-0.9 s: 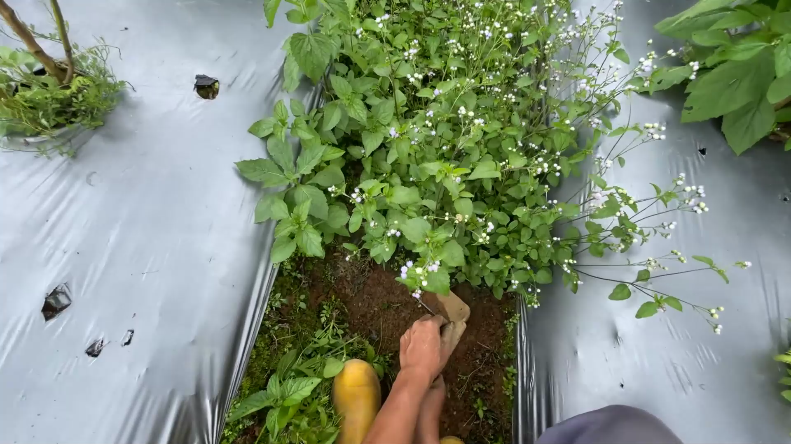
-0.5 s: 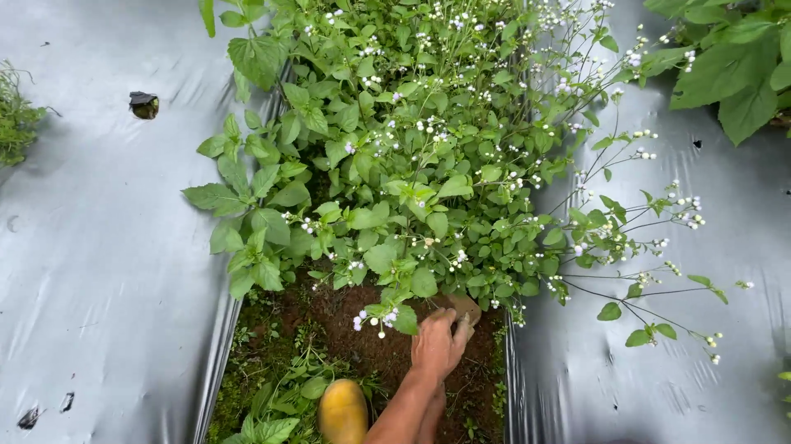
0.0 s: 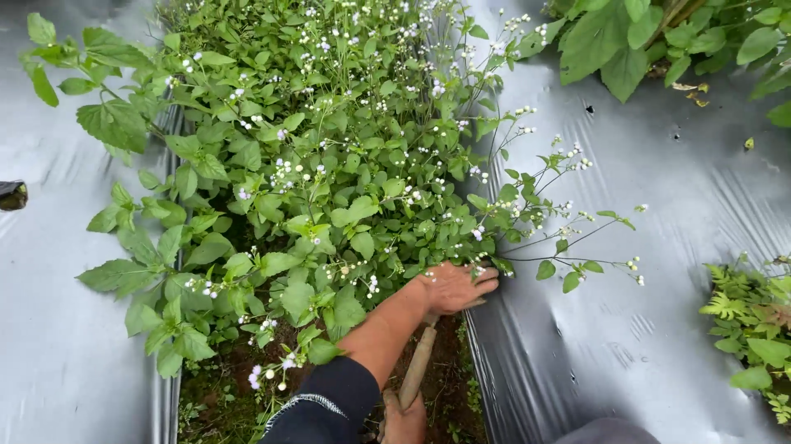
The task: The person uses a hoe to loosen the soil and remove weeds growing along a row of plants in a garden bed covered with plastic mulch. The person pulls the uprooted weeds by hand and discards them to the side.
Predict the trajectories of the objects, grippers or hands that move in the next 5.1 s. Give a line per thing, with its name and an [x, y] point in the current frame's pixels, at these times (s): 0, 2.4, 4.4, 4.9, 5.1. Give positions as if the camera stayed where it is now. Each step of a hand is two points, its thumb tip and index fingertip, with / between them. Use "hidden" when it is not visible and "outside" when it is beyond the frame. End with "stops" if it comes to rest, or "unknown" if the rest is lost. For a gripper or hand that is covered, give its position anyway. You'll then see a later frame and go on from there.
small hand hoe with wooden handle: [425, 345] [439, 252] [459, 245] [447, 282] [455, 238]
bunch of green weeds with white flowers: [451, 222] [340, 184] [327, 193] [323, 197] [326, 201]
left hand: [485, 298]/[496, 280] [368, 256]/[390, 231] [367, 282]/[391, 251] [344, 297]/[361, 275] [359, 285]/[390, 259]
right hand: [390, 387]/[395, 393] [424, 306]/[435, 303] [430, 300]/[443, 308] [427, 340]/[440, 344] [423, 296]/[436, 302]

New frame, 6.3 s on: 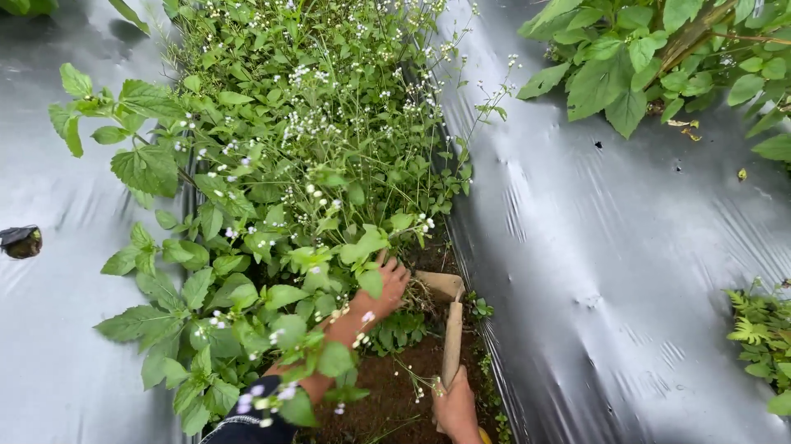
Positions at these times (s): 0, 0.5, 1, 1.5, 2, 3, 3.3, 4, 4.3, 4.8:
small hand hoe with wooden handle: [455, 321] [481, 292] [444, 335] [451, 319] [478, 312] [472, 323] [432, 354] [478, 307] [425, 348] [414, 339]
bunch of green weeds with white flowers: [340, 222] [335, 251] [328, 258] [331, 260] [333, 272] [327, 275] [328, 276] [318, 273] stops
left hand: [409, 305]/[408, 271] [382, 339]/[383, 313] [356, 340]/[378, 325] [377, 330]/[374, 314] [343, 366]/[364, 345] [349, 361]/[360, 340] [331, 359]/[353, 343] [328, 358]/[340, 334] [302, 356]/[331, 346] [294, 357]/[326, 347]
right hand: [436, 380]/[445, 378] [447, 349]/[454, 356] [425, 392]/[431, 394] [429, 376]/[438, 383] [440, 369]/[449, 377] [432, 382]/[439, 387] [412, 412]/[419, 414] [428, 365]/[439, 364] [412, 411]/[416, 410] [409, 404]/[413, 396]

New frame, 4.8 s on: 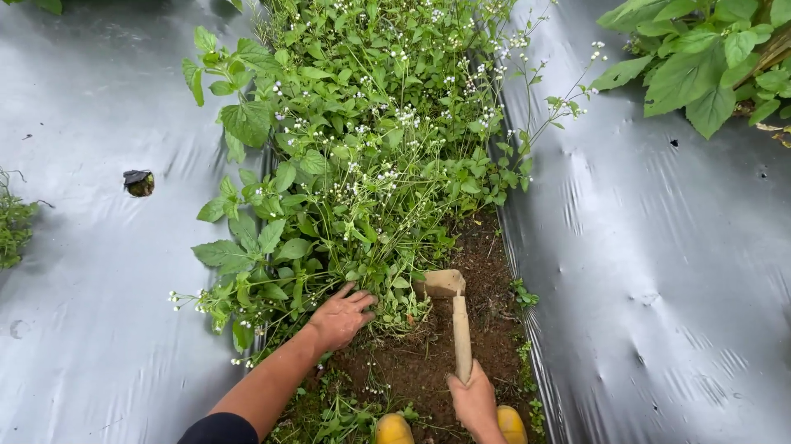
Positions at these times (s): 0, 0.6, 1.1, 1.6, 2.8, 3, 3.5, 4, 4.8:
small hand hoe with wooden handle: [460, 317] [455, 335] [457, 332] [471, 328] [478, 339] [466, 337] [463, 258] [466, 273] [485, 287]
bunch of green weeds with white flowers: [377, 244] [386, 243] [389, 239] [373, 248] [378, 248] [384, 240] [381, 233] [388, 217] [387, 230]
left hand: [346, 318]/[375, 315] [379, 323]/[410, 304] [383, 335]/[406, 311] [348, 324]/[350, 325] [366, 322]/[391, 308] [379, 314]/[402, 290] [400, 317]/[432, 264] [413, 300]/[429, 248] [399, 302]/[421, 264]
right hand: [450, 377]/[454, 370] [440, 392]/[442, 385] [441, 391]/[448, 388] [449, 385]/[455, 386] [444, 393]/[452, 397] [443, 390]/[450, 392] [438, 304]/[443, 305] [451, 324]/[461, 326] [456, 330]/[462, 332]

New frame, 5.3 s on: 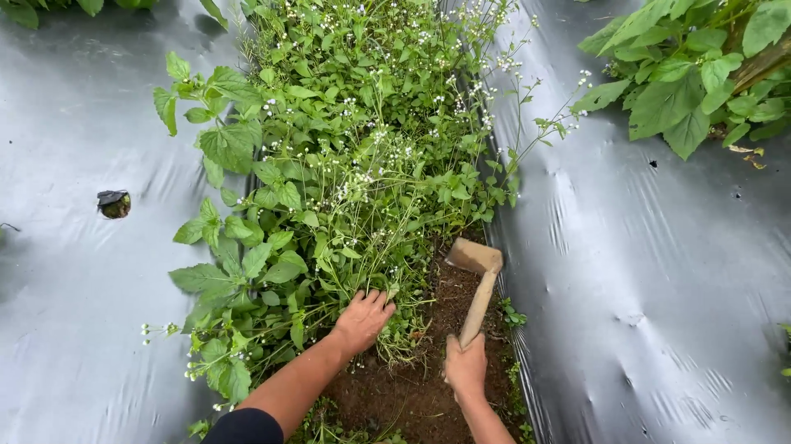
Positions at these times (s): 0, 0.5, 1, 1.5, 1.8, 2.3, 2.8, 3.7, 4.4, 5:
small hand hoe with wooden handle: [484, 290] [461, 300] [460, 310] [455, 319] [453, 328] [482, 293] [391, 295] [488, 246] [437, 307] [410, 288]
bunch of green weeds with white flowers: [371, 259] [370, 262] [369, 264] [372, 263] [372, 265] [371, 257] [359, 247] [350, 255] [351, 269] [345, 280]
left hand: [365, 325]/[395, 304] [360, 326]/[392, 305] [356, 321]/[392, 305] [357, 321]/[392, 305] [358, 325]/[393, 305] [356, 323]/[374, 302] [362, 313]/[402, 287] [369, 323]/[372, 272] [370, 338]/[366, 285] [361, 338]/[371, 293]
right hand: [451, 339]/[459, 346] [436, 347]/[443, 348] [436, 360]/[441, 355] [438, 375]/[444, 370] [434, 384]/[442, 375] [446, 343]/[455, 350] [389, 346]/[395, 322] [437, 290]/[444, 293] [419, 362]/[424, 354] [398, 347]/[401, 333]

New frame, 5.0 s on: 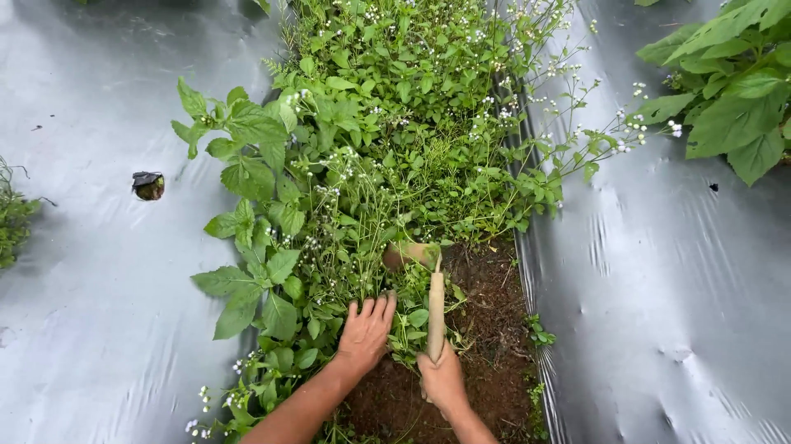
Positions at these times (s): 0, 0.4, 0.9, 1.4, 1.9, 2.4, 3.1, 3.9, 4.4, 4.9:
small hand hoe with wooden handle: [436, 294] [436, 303] [469, 289] [508, 302] [498, 311] [475, 280] [435, 289] [438, 299] [444, 292] [436, 310]
bunch of green weeds with white flowers: [368, 277] [375, 262] [375, 276] [375, 288] [373, 287] [371, 285] [368, 288] [362, 292] [363, 294] [361, 300]
left hand: [380, 339]/[395, 293] [392, 331]/[423, 261] [380, 331]/[398, 292] [376, 345]/[398, 310] [373, 348]/[396, 311] [373, 348]/[395, 312] [376, 357]/[395, 314] [377, 360]/[393, 316] [374, 364]/[393, 318] [368, 364]/[392, 322]
right hand: [419, 354]/[422, 338] [414, 361]/[420, 349] [443, 348]/[447, 346] [459, 353]/[466, 355] [459, 366]/[465, 366] [452, 342]/[460, 337] [422, 352]/[429, 336] [426, 360]/[427, 358] [435, 346]/[437, 339] [419, 365]/[426, 352]

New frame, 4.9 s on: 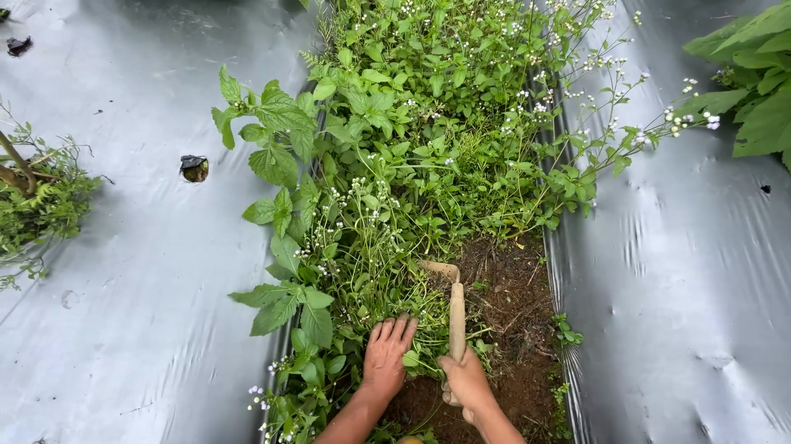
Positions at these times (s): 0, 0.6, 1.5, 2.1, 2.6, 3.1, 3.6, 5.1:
small hand hoe with wooden handle: [457, 302] [485, 279] [449, 297] [447, 342] [449, 333] [502, 274] [445, 303] [529, 340]
bunch of green weeds with white flowers: [383, 290] [383, 290] [378, 296] [370, 300] [361, 300] [357, 310] [359, 316] [361, 345]
left hand: [387, 353]/[413, 313] [387, 358]/[411, 318] [387, 369]/[411, 324] [399, 355]/[423, 301] [395, 352]/[410, 301] [382, 364]/[402, 321] [383, 371]/[402, 344] [417, 415]/[410, 375]
right hand: [439, 356]/[446, 344] [452, 335]/[457, 331] [433, 361]/[436, 356] [439, 414]/[444, 404] [440, 402]/[459, 388] [461, 339]/[470, 344] [449, 375]/[453, 365] [497, 408]/[507, 406]

